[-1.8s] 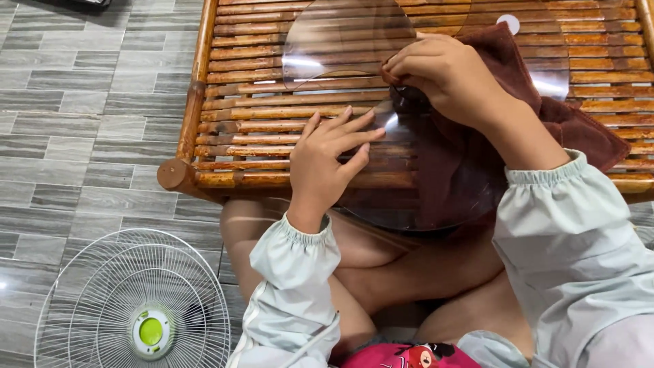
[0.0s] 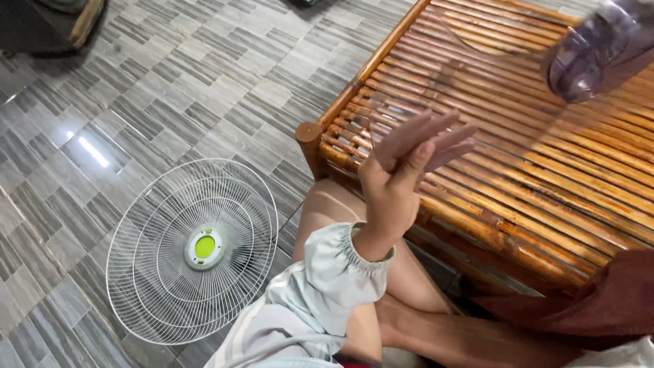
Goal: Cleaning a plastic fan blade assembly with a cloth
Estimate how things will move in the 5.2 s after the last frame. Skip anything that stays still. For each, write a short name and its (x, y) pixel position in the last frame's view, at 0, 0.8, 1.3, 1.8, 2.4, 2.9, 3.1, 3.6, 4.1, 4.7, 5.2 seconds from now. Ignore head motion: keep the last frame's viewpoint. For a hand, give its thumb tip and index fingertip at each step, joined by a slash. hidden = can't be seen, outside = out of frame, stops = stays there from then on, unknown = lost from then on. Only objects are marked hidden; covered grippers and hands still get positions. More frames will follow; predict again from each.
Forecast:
translucent plastic fan blade assembly: (593, 59) (590, 89) (596, 106) (602, 113) (615, 122) (623, 135) (623, 136) (613, 120) (619, 121) (620, 117) (600, 115)
dark maroon cloth: hidden hidden (530, 193) (554, 217) (553, 228) (553, 229) (542, 235) (530, 210) (532, 202) (540, 208) (546, 242)
left hand: (428, 150)/(433, 116) (465, 145)/(470, 125) (465, 140)/(481, 138) (466, 146)/(489, 141) (447, 145)/(476, 135) (476, 149)/(465, 119) (475, 144)/(468, 116) (491, 168)/(464, 112) (495, 177)/(468, 115) (502, 177)/(477, 114) (482, 148)/(474, 112)

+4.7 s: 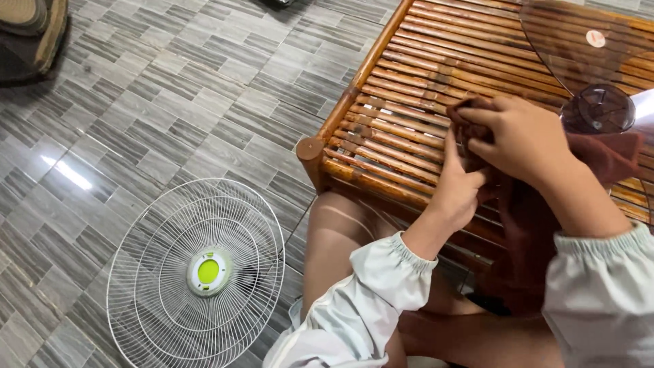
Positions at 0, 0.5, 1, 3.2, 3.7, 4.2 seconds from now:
translucent plastic fan blade assembly: (599, 110) (580, 110) (578, 94) (551, 102) (553, 101) (587, 92)
dark maroon cloth: (531, 204) (541, 238) (561, 230) hidden hidden (593, 243)
left hand: (491, 177)/(460, 116) (469, 151)/(456, 115) (481, 154)/(456, 115) (487, 165)/(449, 107) (491, 169)/(451, 109) (486, 166)/(446, 112)
right hand: (473, 141)/(464, 113) (515, 201)/(498, 171) (552, 127)/(558, 113) unknown

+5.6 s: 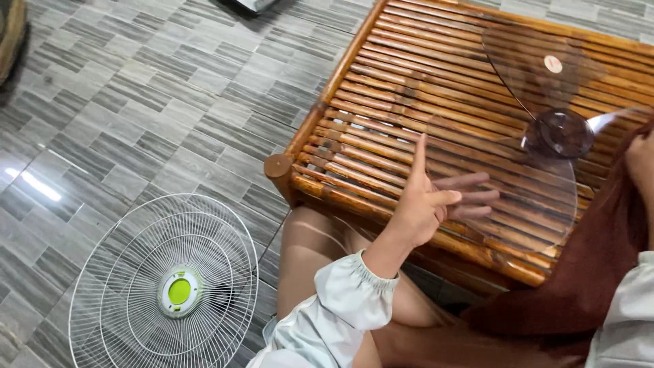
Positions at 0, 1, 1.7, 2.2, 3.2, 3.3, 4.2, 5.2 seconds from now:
dark maroon cloth: (598, 250) (567, 235) (561, 230) (565, 233) (561, 235) (567, 234) (566, 217) (562, 221)
left hand: (458, 196)/(426, 132) (454, 196)/(413, 135) (454, 196)/(412, 135) (457, 198)/(416, 135) (451, 198)/(408, 137) (458, 198)/(413, 137) stops
right hand: (639, 127)/(642, 121) (593, 133)/(592, 104) (581, 133)/(582, 102) (591, 144)/(606, 106) (570, 147)/(576, 117) (576, 152)/(583, 113) (619, 133)/(640, 108) (587, 140)/(591, 110)

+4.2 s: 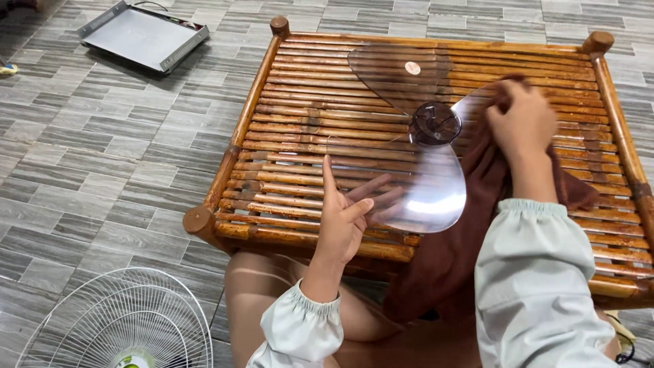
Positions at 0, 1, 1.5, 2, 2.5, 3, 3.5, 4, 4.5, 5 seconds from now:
translucent plastic fan blade assembly: (435, 124) (438, 122) (442, 121) (441, 122) (446, 127) (451, 126) (452, 103) (376, 68) (443, 130) (417, 122)
dark maroon cloth: (480, 189) (475, 195) (484, 201) (484, 209) (510, 251) (552, 253) (549, 256) (545, 252) (546, 246) (550, 253)
left hand: (371, 205)/(325, 156) (372, 200)/(323, 154) (377, 200)/(330, 150) (375, 199)/(330, 150) (370, 200)/(326, 156) (378, 201)/(335, 151) (375, 209)/(327, 147) (342, 194)/(309, 163) (418, 222)/(437, 210) (401, 215)/(417, 201)
right hand: (494, 109)/(502, 86) (470, 122)/(465, 96) (496, 124)/(491, 89) (511, 132)/(528, 111) (496, 193)/(498, 159) (558, 206)/(562, 179) (557, 210)/(562, 181) (561, 207)/(567, 181) (557, 204)/(560, 180) (562, 205)/(564, 181)

